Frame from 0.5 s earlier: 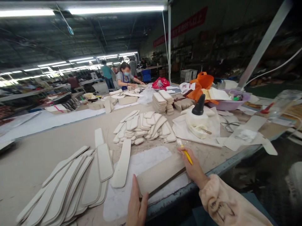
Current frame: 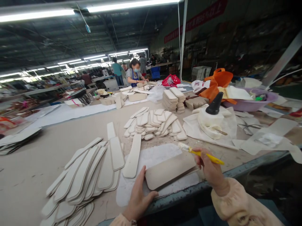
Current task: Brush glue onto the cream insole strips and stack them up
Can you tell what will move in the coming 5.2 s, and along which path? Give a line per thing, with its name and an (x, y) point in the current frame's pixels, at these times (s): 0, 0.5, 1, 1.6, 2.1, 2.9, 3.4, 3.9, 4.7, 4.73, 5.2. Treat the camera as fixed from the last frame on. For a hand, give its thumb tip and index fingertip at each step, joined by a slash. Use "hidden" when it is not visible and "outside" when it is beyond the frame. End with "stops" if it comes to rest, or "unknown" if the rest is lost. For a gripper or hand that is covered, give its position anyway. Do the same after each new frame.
yellow-handled glue brush: (203, 154) (169, 172) (175, 169) (205, 159) (168, 178) (210, 160) (196, 161) (191, 167) (214, 161) (214, 161) (221, 159)
cream insole strip: (133, 156) (133, 156) (133, 156) (133, 156) (133, 156) (133, 156) (133, 156) (133, 156) (133, 156) (133, 156) (125, 155)
left hand: (152, 193)/(144, 168) (152, 190)/(143, 168) (153, 188)/(142, 167) (152, 187)/(142, 166) (153, 190)/(142, 167) (152, 187)/(144, 167) (152, 186)/(146, 169) (153, 190)/(146, 169) (136, 172)/(133, 166) (136, 172)/(134, 166) (120, 161)/(122, 160)
right hand: (201, 152)/(193, 151) (167, 169)/(164, 173) (173, 165)/(171, 171) (202, 155)/(199, 157) (167, 173)/(164, 179) (207, 156)/(203, 158) (195, 157)/(191, 160) (188, 164)/(184, 165) (209, 158)/(204, 156) (210, 158)/(204, 155) (213, 157)/(210, 151)

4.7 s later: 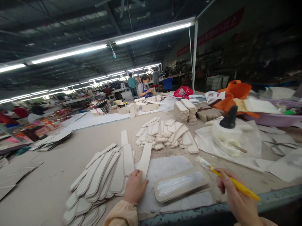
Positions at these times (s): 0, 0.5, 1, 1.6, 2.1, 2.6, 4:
yellow-handled glue brush: (227, 179) (234, 177) (228, 173) (204, 166) (202, 167) (201, 167) (214, 173)
cream insole strip: (143, 163) (137, 160) (190, 187) (178, 181) (177, 182) (177, 182) (181, 181)
left hand: (145, 179)/(143, 174) (132, 165)/(133, 165) (164, 181)/(165, 187) (158, 182)/(157, 178) (158, 184)/(157, 180) (159, 182)/(157, 179) (162, 180)/(159, 181)
right hand: (222, 174)/(216, 171) (225, 174)/(221, 166) (220, 171)/(218, 165) (194, 166)/(201, 165) (194, 168)/(198, 165) (196, 170)/(197, 166) (205, 175)/(209, 172)

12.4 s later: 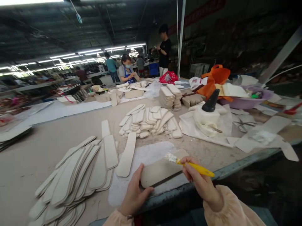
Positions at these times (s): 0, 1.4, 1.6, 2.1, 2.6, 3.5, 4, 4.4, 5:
yellow-handled glue brush: (190, 165) (195, 161) (172, 175) (177, 172) (202, 159) (169, 175) (166, 174) (173, 174) (207, 163)
right hand: (187, 164)/(182, 164) (190, 159)/(188, 162) (169, 172)/(168, 176) (174, 170)/(172, 174) (197, 159)/(195, 160) (165, 173)/(162, 176) (161, 174)/(159, 177) (168, 173)/(166, 177) (202, 160)/(198, 161)

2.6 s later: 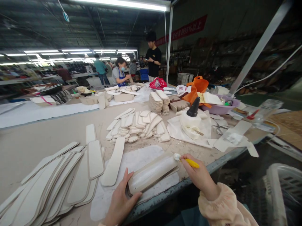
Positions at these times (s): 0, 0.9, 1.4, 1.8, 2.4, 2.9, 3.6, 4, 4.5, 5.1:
yellow-handled glue brush: (187, 161) (156, 179) (154, 178) (161, 177) (191, 163) (176, 172) (182, 168) (185, 161) (188, 154) (177, 153)
cream insole strip: (114, 161) (114, 161) (114, 161) (114, 161) (114, 161) (114, 161) (114, 160) (111, 164) (157, 173) (153, 171)
left hand: (136, 191)/(126, 169) (137, 196)/(127, 170) (137, 196)/(125, 169) (137, 191)/(125, 168) (136, 190)/(126, 169) (136, 197)/(129, 172) (110, 180)/(112, 180) (97, 173)/(101, 172) (134, 177)/(135, 181) (133, 178)/(133, 178)
right hand: (183, 160)/(181, 162) (153, 177)/(150, 180) (149, 179)/(147, 182) (155, 177)/(154, 181) (186, 162)/(183, 162) (173, 175)/(169, 170) (176, 168)/(173, 164) (180, 162)/(177, 155) (180, 155)/(185, 153) (169, 154)/(172, 151)

